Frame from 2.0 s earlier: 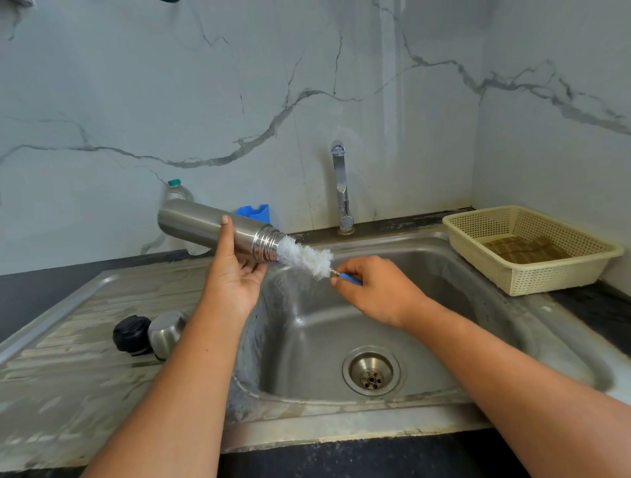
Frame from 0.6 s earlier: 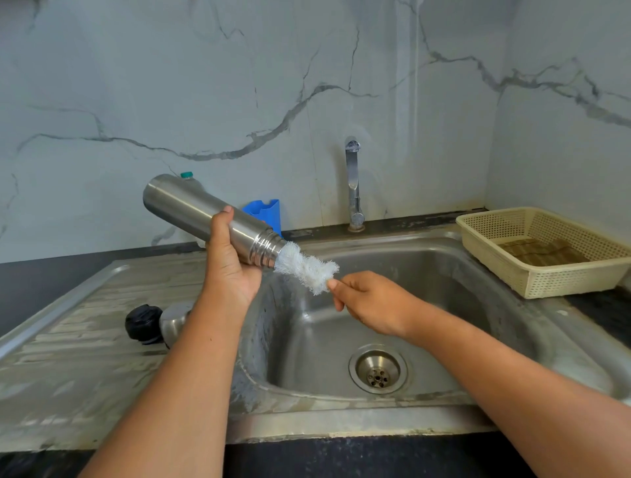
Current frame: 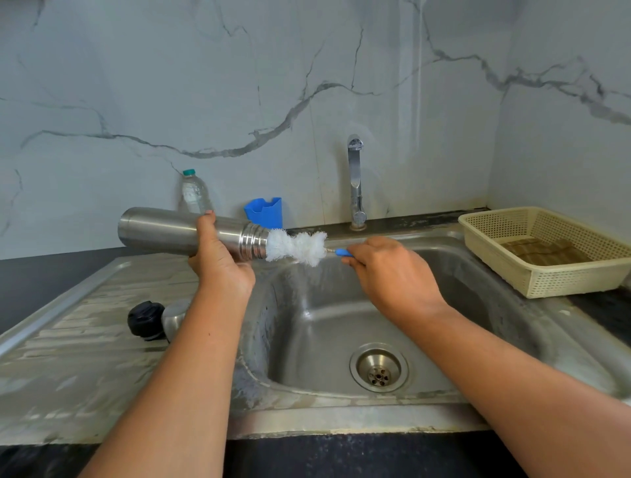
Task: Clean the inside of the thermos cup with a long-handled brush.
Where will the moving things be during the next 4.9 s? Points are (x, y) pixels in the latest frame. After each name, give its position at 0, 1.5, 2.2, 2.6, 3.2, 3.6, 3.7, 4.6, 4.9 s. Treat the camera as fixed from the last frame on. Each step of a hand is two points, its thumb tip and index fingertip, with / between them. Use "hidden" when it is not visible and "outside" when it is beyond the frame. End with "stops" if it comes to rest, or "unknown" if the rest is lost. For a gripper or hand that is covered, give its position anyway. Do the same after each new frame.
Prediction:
stainless steel thermos: (192, 234) (187, 238) (179, 238) (197, 226) (186, 228) (182, 225) (194, 221) (182, 235) (191, 233)
blue and white bottle brush: (297, 247) (307, 262) (299, 251) (302, 262) (293, 251) (306, 250) (301, 252) (308, 242) (301, 245)
left hand: (220, 209)/(216, 223) (210, 211)/(208, 228) (207, 214)/(198, 235) (220, 206)/(217, 222) (206, 206)/(208, 219) (208, 204)/(208, 216) (214, 203)/(215, 216) (207, 211)/(209, 224) (209, 210)/(210, 223)
right hand: (345, 256)/(356, 264) (351, 269)/(390, 285) (351, 257)/(367, 266) (342, 270)/(359, 297) (339, 258)/(362, 284) (351, 257)/(370, 283) (346, 260)/(364, 287) (357, 239)/(381, 250) (349, 247)/(372, 259)

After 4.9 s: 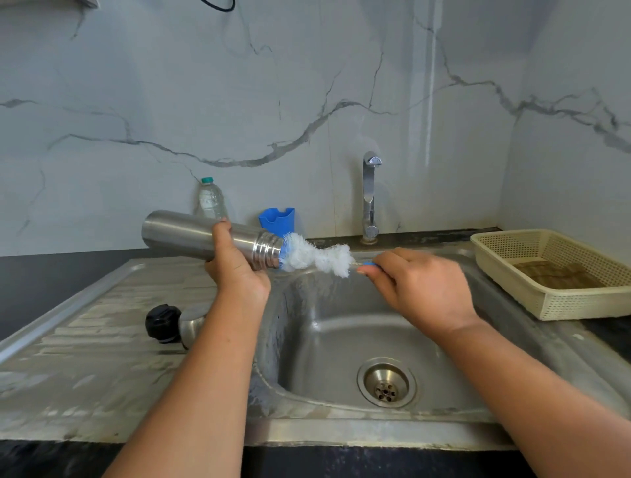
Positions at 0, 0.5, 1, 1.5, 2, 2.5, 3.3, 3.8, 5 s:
stainless steel thermos: (211, 239) (214, 236) (219, 230) (198, 232) (185, 239) (213, 226) (209, 231) (222, 227) (214, 233)
blue and white bottle brush: (319, 257) (319, 263) (322, 259) (340, 262) (355, 260) (362, 233) (353, 248) (350, 250) (349, 255)
left hand: (231, 218)/(229, 231) (232, 215)/(233, 224) (234, 209)/(245, 214) (224, 215)/(216, 230) (211, 221)/(201, 240) (240, 208)/(225, 224) (245, 208)/(236, 217) (263, 212)/(248, 216) (253, 214)/(237, 224)
right hand: (367, 261)/(388, 273) (365, 276)/(394, 300) (364, 274)/(397, 301) (391, 269)/(412, 281) (400, 265)/(425, 285) (399, 267)/(398, 282) (381, 268)/(376, 292) (373, 272)/(370, 295) (372, 275)/(373, 301)

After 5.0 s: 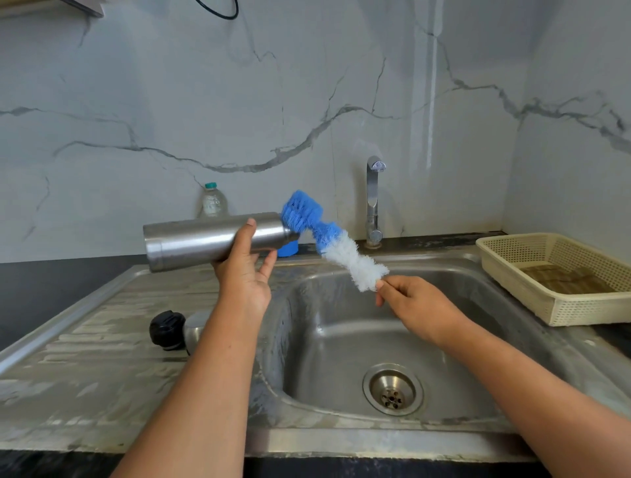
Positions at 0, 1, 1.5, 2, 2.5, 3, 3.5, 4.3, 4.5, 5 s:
stainless steel thermos: (219, 239) (219, 239) (230, 235) (231, 241) (231, 236) (246, 228) (253, 231) (263, 227) (274, 228) (264, 227)
blue and white bottle brush: (354, 260) (359, 262) (357, 256) (353, 255) (356, 251) (372, 255) (379, 248) (393, 252) (382, 248) (384, 251)
left hand: (257, 220)/(242, 230) (258, 219)/(238, 231) (266, 220)/(243, 227) (266, 220)/(247, 236) (266, 221)/(243, 229) (274, 222)/(260, 222) (267, 220)/(275, 224) (264, 214)/(289, 213) (269, 214)/(298, 212) (254, 212)/(285, 213)
right hand: (378, 281)/(379, 307) (386, 280)/(389, 308) (382, 276)/(386, 304) (377, 276)/(383, 301) (384, 272)/(390, 296) (399, 276)/(407, 299) (410, 271)/(421, 290) (429, 272)/(439, 290) (416, 271)/(429, 290) (421, 272)/(433, 294)

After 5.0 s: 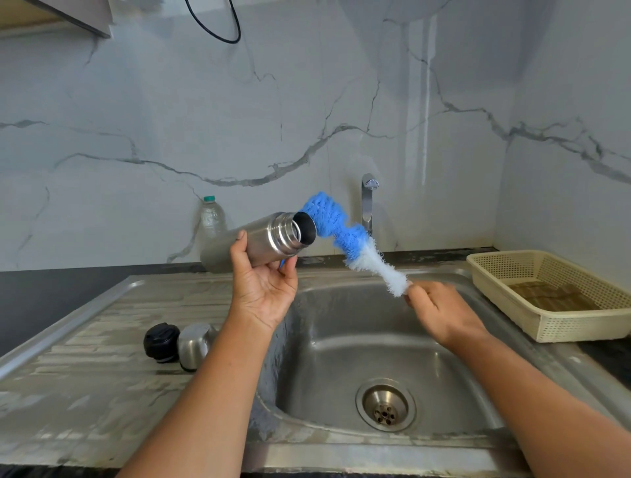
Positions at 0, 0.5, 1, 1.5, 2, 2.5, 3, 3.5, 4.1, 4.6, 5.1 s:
stainless steel thermos: (260, 241) (241, 245) (222, 252) (227, 252) (228, 257) (239, 256) (244, 257) (248, 257) (264, 260) (251, 261) (257, 258)
blue and white bottle brush: (377, 266) (348, 274) (355, 288) (355, 269) (352, 281) (351, 273) (376, 275) (357, 285) (357, 272) (361, 282) (358, 271)
left hand: (251, 227)/(281, 228) (258, 226)/(270, 228) (252, 227)/(249, 232) (250, 225)/(258, 235) (246, 228)/(259, 245) (254, 229)/(267, 246) (257, 231)/(269, 249) (261, 231)/(274, 248) (287, 236)/(292, 248) (270, 236)/(281, 252) (280, 236)/(288, 245)
right hand: (412, 288)/(424, 309) (377, 310)/(386, 319) (388, 319)/(395, 328) (373, 304)/(362, 307) (367, 310)/(368, 317) (367, 283)/(362, 299) (368, 305)/(361, 288) (359, 290)/(371, 312) (354, 277)/(372, 307) (359, 286)/(382, 317) (355, 277)/(378, 309)

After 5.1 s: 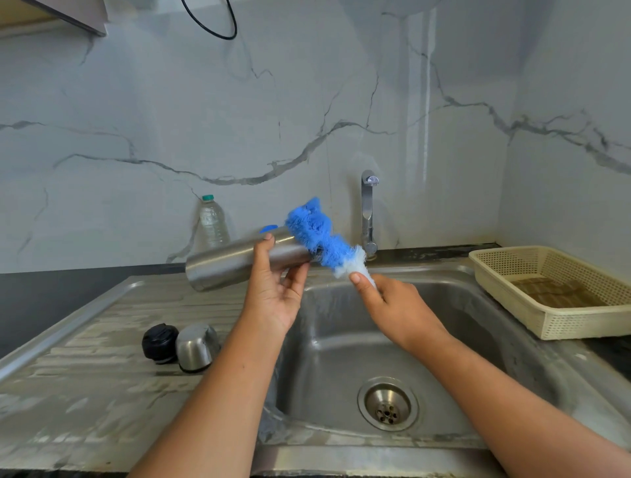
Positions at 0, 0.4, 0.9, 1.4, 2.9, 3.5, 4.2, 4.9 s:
stainless steel thermos: (255, 257) (249, 242) (236, 247) (234, 250) (239, 248) (240, 249) (240, 244) (262, 246)
blue and white bottle brush: (358, 269) (376, 271) (388, 260) (365, 276) (345, 275) (347, 279) (345, 282) (347, 276)
left hand: (278, 234)/(287, 244) (283, 236)/(271, 234) (262, 233)/(265, 235) (250, 230)/(264, 235) (264, 231)/(252, 239) (257, 228)/(246, 236) (259, 229)/(244, 233) (249, 230)/(251, 239)
right hand: (355, 275)/(379, 308) (374, 270)/(397, 304) (395, 261)/(391, 292) (371, 277)/(380, 308) (362, 294)/(357, 301) (362, 293)/(360, 310) (363, 295)/(365, 318) (363, 292)/(362, 309)

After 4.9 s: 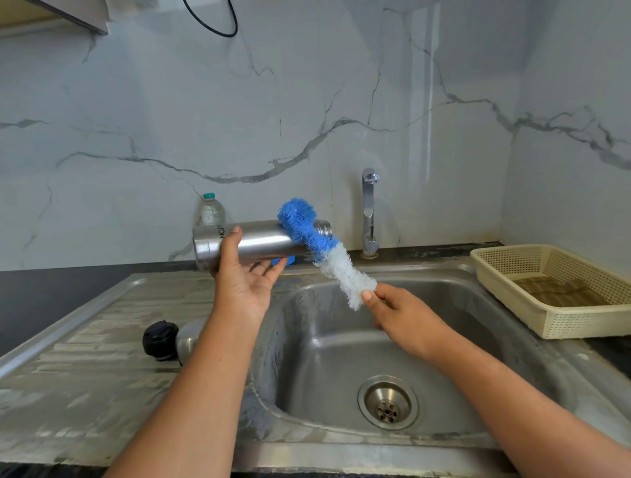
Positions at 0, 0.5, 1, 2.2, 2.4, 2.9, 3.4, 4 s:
stainless steel thermos: (261, 243) (275, 242) (277, 245) (281, 245) (277, 244) (281, 245) (276, 246) (282, 249)
blue and white bottle brush: (346, 274) (355, 269) (357, 272) (359, 270) (352, 273) (351, 277) (350, 282) (348, 281)
left hand: (249, 228)/(251, 237) (243, 229)/(228, 243) (235, 226)/(220, 242) (238, 239)/(239, 235) (232, 240)/(231, 238) (236, 239)/(233, 238) (233, 239)/(231, 240) (238, 242)/(236, 243)
right hand: (362, 290)/(361, 307) (372, 286)/(373, 305) (374, 286)/(377, 305) (375, 285)/(373, 305) (369, 288)/(370, 309) (372, 291)/(370, 312) (369, 295)/(367, 315) (368, 295)/(364, 314)

